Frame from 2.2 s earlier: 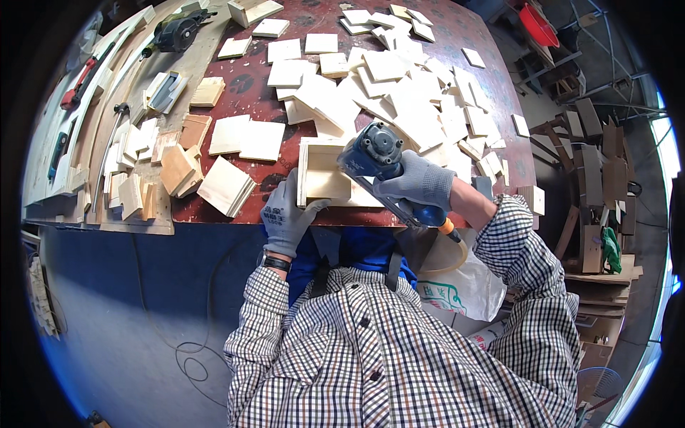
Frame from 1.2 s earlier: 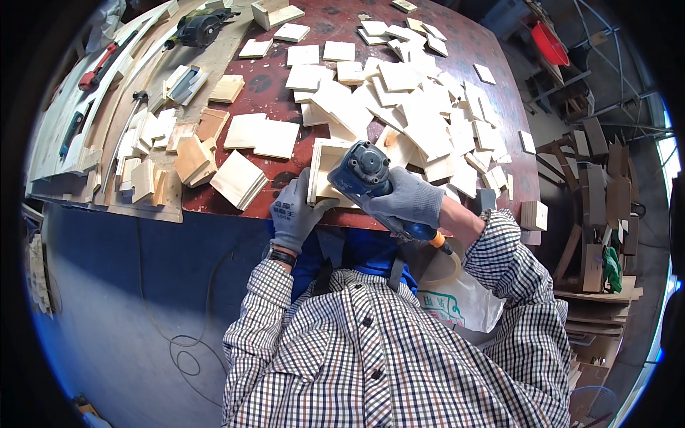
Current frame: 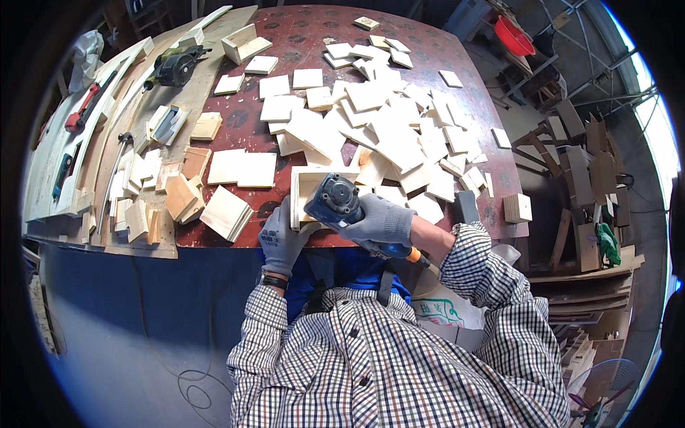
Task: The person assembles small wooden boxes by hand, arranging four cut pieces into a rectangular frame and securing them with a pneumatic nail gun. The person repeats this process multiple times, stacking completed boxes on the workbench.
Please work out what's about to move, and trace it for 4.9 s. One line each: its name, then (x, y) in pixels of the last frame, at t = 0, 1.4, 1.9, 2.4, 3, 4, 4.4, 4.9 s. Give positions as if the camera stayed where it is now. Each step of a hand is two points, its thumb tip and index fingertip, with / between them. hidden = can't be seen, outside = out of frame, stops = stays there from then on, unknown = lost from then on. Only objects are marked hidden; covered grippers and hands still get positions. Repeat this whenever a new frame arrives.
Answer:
blue pneumatic nail gun: (351, 214) (490, 180) (494, 190) stops
left hand: (316, 223)/(292, 199) (312, 226)/(283, 207) (309, 224)/(284, 205) (309, 223)/(285, 208) (309, 226)/(286, 204) (291, 237)/(267, 209) (241, 231)/(215, 199) (241, 225)/(217, 214)
right hand: (345, 238)/(350, 234) (480, 182)/(494, 178) (377, 211)/(392, 186) (322, 226)/(337, 196) stops

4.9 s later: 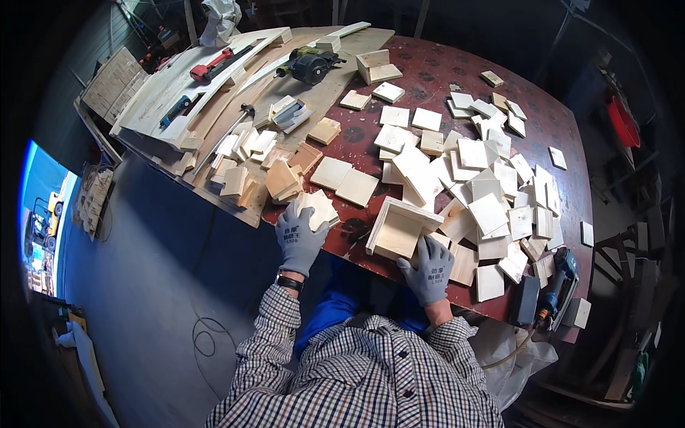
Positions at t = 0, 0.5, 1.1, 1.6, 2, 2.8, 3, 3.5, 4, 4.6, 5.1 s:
stack of square plywood pieces: (316, 211) (318, 208) (319, 207) (320, 216) (322, 214) (318, 217) (348, 240) (369, 273) (365, 270) (331, 225) (333, 227)
single square plywood piece: hidden hidden hidden hidden hidden hidden hidden hidden (384, 279) (413, 236) (400, 234)
left hand: (327, 227)/(309, 209) (328, 233)/(316, 187) (324, 230)/(311, 183) (311, 238)/(317, 190) (322, 237)/(322, 189) (324, 236)/(304, 186) (355, 272)/(326, 199) (364, 307)/(351, 229) (364, 307)/(361, 229) (332, 247)/(325, 198) (341, 248)/(339, 202)
right hand: (400, 262)/(421, 237) (400, 262)/(420, 237) (398, 261)/(420, 238) (398, 260)/(419, 236) (397, 262)/(419, 237) (393, 272)/(424, 243) (352, 286)/(368, 238) (360, 312)/(379, 251) (379, 301)/(387, 261) (427, 250)/(419, 242) (404, 256)/(420, 252)

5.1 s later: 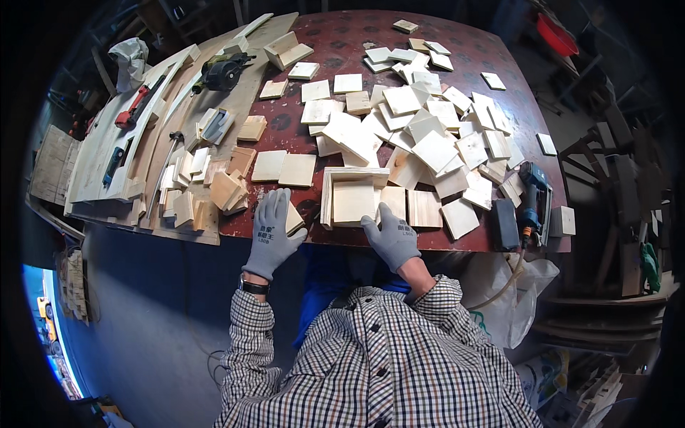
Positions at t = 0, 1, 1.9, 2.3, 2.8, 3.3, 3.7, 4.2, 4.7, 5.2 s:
left hand: (303, 234)/(284, 191) (342, 223)/(322, 192) (356, 225)/(323, 197) (350, 221)/(323, 203) stops
right hand: (365, 221)/(381, 212) (363, 227)/(378, 193) (365, 227)/(379, 188) (364, 229)/(378, 190) (364, 227)/(376, 193) (363, 225)/(379, 188) (362, 224)/(383, 186) (343, 222)/(345, 200) (374, 220)/(380, 193) (367, 224)/(376, 198)

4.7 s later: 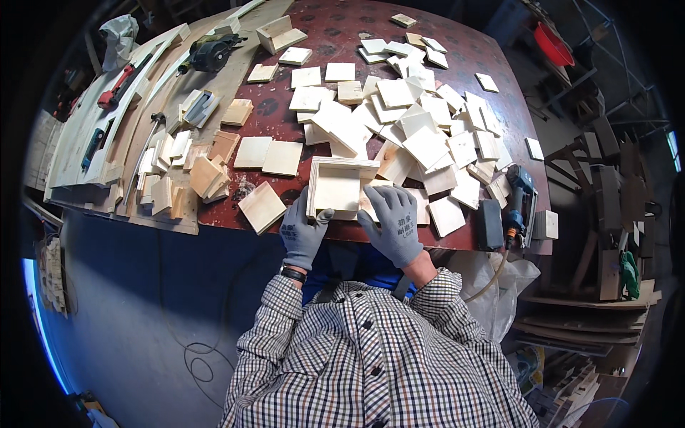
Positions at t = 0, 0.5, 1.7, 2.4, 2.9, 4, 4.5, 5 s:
left hand: (334, 211)/(307, 188) (332, 210)/(307, 191) (335, 213)/(307, 191) (336, 213)/(307, 191) (334, 213)/(307, 191) (339, 214)/(306, 186) (331, 221)/(327, 195) (323, 214)/(320, 192)
right hand: (360, 215)/(368, 187) (351, 218)/(362, 192) (353, 221)/(364, 192) (353, 221)/(364, 192) (352, 220)/(360, 190) (350, 217)/(353, 193) (350, 217)/(354, 198) (342, 216)/(349, 190)

